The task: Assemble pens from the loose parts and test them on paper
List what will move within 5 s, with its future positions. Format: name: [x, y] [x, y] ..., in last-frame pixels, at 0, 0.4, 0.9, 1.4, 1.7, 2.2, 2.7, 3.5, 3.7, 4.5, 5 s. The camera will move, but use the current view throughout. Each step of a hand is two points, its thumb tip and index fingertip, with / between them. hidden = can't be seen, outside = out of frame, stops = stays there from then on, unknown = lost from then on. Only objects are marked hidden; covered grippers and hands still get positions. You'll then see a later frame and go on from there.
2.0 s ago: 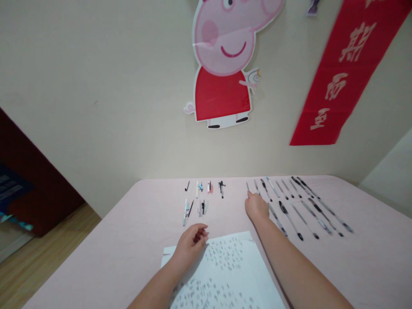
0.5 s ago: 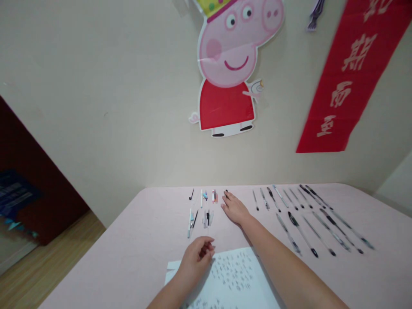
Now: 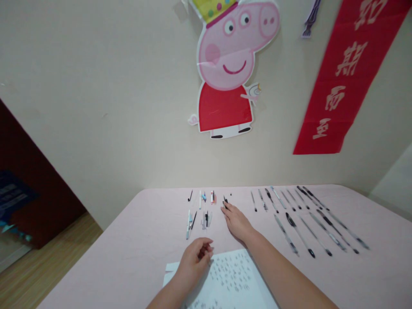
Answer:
clear pen barrel with black grip: [228, 204] [228, 207] [234, 208] [216, 220] [207, 241] [204, 247] stops
thin black ink refill: [225, 201] [224, 202] [225, 202] [225, 202] [225, 202] [225, 202] [228, 204] [238, 197] [236, 199] [227, 201] [225, 206]
small pen tip cone: [231, 194] [231, 194] [231, 194] [231, 194] [231, 194] [231, 194] [231, 194] [231, 194] [229, 195] [218, 199] [215, 208]
left hand: [211, 253]/[213, 244] [210, 253]/[213, 244] [211, 253]/[213, 244] [212, 245]/[211, 240] [205, 237]/[208, 237] [202, 234]/[206, 243] [202, 235]/[207, 247] stops
right hand: [226, 215]/[221, 208] [229, 213]/[221, 207] [238, 213]/[233, 204] [216, 220]/[215, 209] [208, 242]/[205, 225] [231, 213]/[230, 213] [235, 212]/[233, 211] [244, 203]/[240, 203] [244, 205]/[239, 205] [237, 203]/[234, 205] [237, 205]/[233, 207]

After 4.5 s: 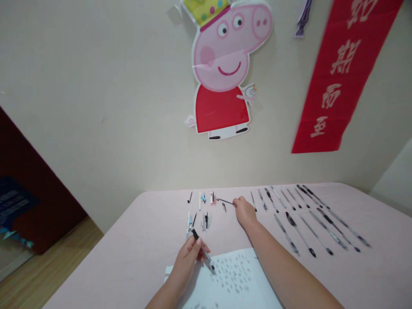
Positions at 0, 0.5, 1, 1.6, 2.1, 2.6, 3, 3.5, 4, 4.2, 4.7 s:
clear pen barrel with black grip: [203, 249] [204, 250] [203, 249] [196, 240] stops
thin black ink refill: [227, 202] [224, 207] [224, 211] [225, 207] [223, 211] [222, 203] [214, 207] [216, 208] [210, 215] [210, 217] hidden
small pen tip cone: [218, 200] [214, 210] [213, 209] [219, 216] stops
clear pen cap with black clip: [224, 207] [225, 211] [226, 216] stops
left hand: [202, 238]/[207, 249] [203, 237]/[207, 249] [203, 238]/[206, 250] [200, 235]/[203, 236] [203, 237]/[205, 237] stops
right hand: [237, 204]/[234, 206] [237, 206]/[233, 208] [237, 213]/[234, 214] [236, 209]/[233, 211] [234, 212]/[229, 215] [215, 211]/[218, 212] [208, 218]/[210, 216] [209, 216]/[211, 215] [204, 227]/[205, 225] [204, 228]/[203, 228] [221, 205]/[217, 211]

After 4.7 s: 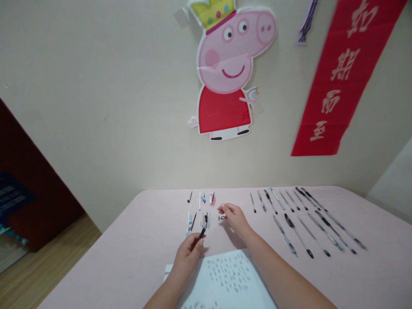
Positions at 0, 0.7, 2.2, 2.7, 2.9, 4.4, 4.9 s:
small pen tip cone: [220, 218] [218, 220] [206, 218] [206, 224] stops
right hand: [221, 205]/[217, 211] [219, 220]/[216, 222] [208, 218]/[208, 217] [206, 224]/[206, 223] [206, 224]/[206, 223] [205, 227]/[206, 226] [205, 227]/[202, 225]

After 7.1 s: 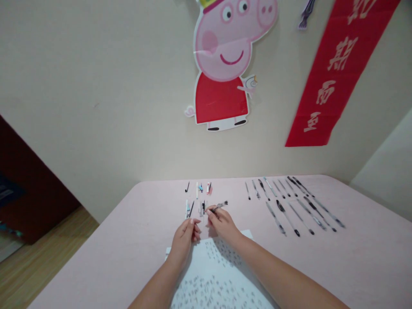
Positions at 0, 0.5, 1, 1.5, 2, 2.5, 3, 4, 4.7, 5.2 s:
clear pen barrel with black grip: [216, 208] [216, 228] [214, 234] [214, 233] [214, 233] [215, 233] [218, 228] [225, 220] [226, 220] [219, 232]
small pen tip cone: [206, 212] [205, 239] [204, 241] [204, 241] [204, 242] [205, 242] [207, 240] hidden [230, 203] [220, 208]
clear pen cap with black clip: [221, 204] [221, 204] [221, 204] [221, 204] [221, 204] [221, 204] [221, 204] [222, 206] [222, 213] [207, 223]
left hand: [195, 219]/[200, 223] [194, 219]/[198, 223] [197, 225]/[200, 231] stops
right hand: [207, 213]/[204, 216] [206, 242]/[202, 242] [207, 244]/[202, 245] [207, 245]/[202, 245] [208, 245]/[203, 247] [209, 245]/[204, 246] [210, 244]/[205, 245] [225, 212]/[219, 204] [226, 214]/[220, 208] [213, 225]/[210, 217]

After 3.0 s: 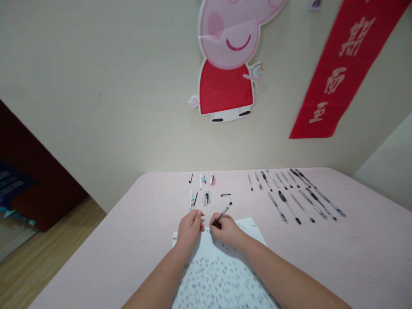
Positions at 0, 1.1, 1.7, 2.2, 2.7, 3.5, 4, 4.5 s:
clear pen barrel with black grip: [221, 215] [228, 208] [229, 208] [223, 219] [229, 214] [232, 207] stops
small pen tip cone: [211, 226] hidden [233, 193] [223, 197] [224, 198] [216, 213] hidden hidden
clear pen cap with black clip: [226, 195] [225, 196] [226, 202] [212, 211] [213, 217] stops
right hand: [214, 229]/[210, 230] [228, 201]/[222, 194] [230, 203]/[224, 197] [217, 212]/[214, 205] [218, 206]/[215, 200] [224, 199]/[213, 208] [220, 202]/[210, 211] [219, 204]/[208, 209]

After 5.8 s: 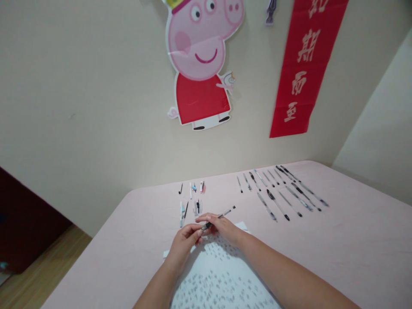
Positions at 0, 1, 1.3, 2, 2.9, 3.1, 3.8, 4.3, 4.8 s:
clear pen barrel with black grip: [220, 217] [215, 209] [237, 202] [250, 203] [256, 207] stops
clear pen cap with black clip: [205, 227] [204, 214] [226, 199] [244, 194] [249, 195] stops
left hand: [204, 231]/[205, 229] [197, 223]/[196, 219] [198, 224]/[197, 223] [200, 225]/[199, 226] [202, 227]/[201, 229] [202, 227]/[201, 229] [208, 230]/[206, 231] [207, 233]/[204, 238] [208, 231]/[202, 238]
right hand: [207, 215]/[197, 223] [225, 201]/[222, 203] [240, 204]/[235, 202] [256, 217]/[248, 212] [251, 222]/[246, 225] [250, 225]/[245, 229] [245, 223]/[241, 227] [212, 219]/[207, 216] [192, 219]/[189, 214]

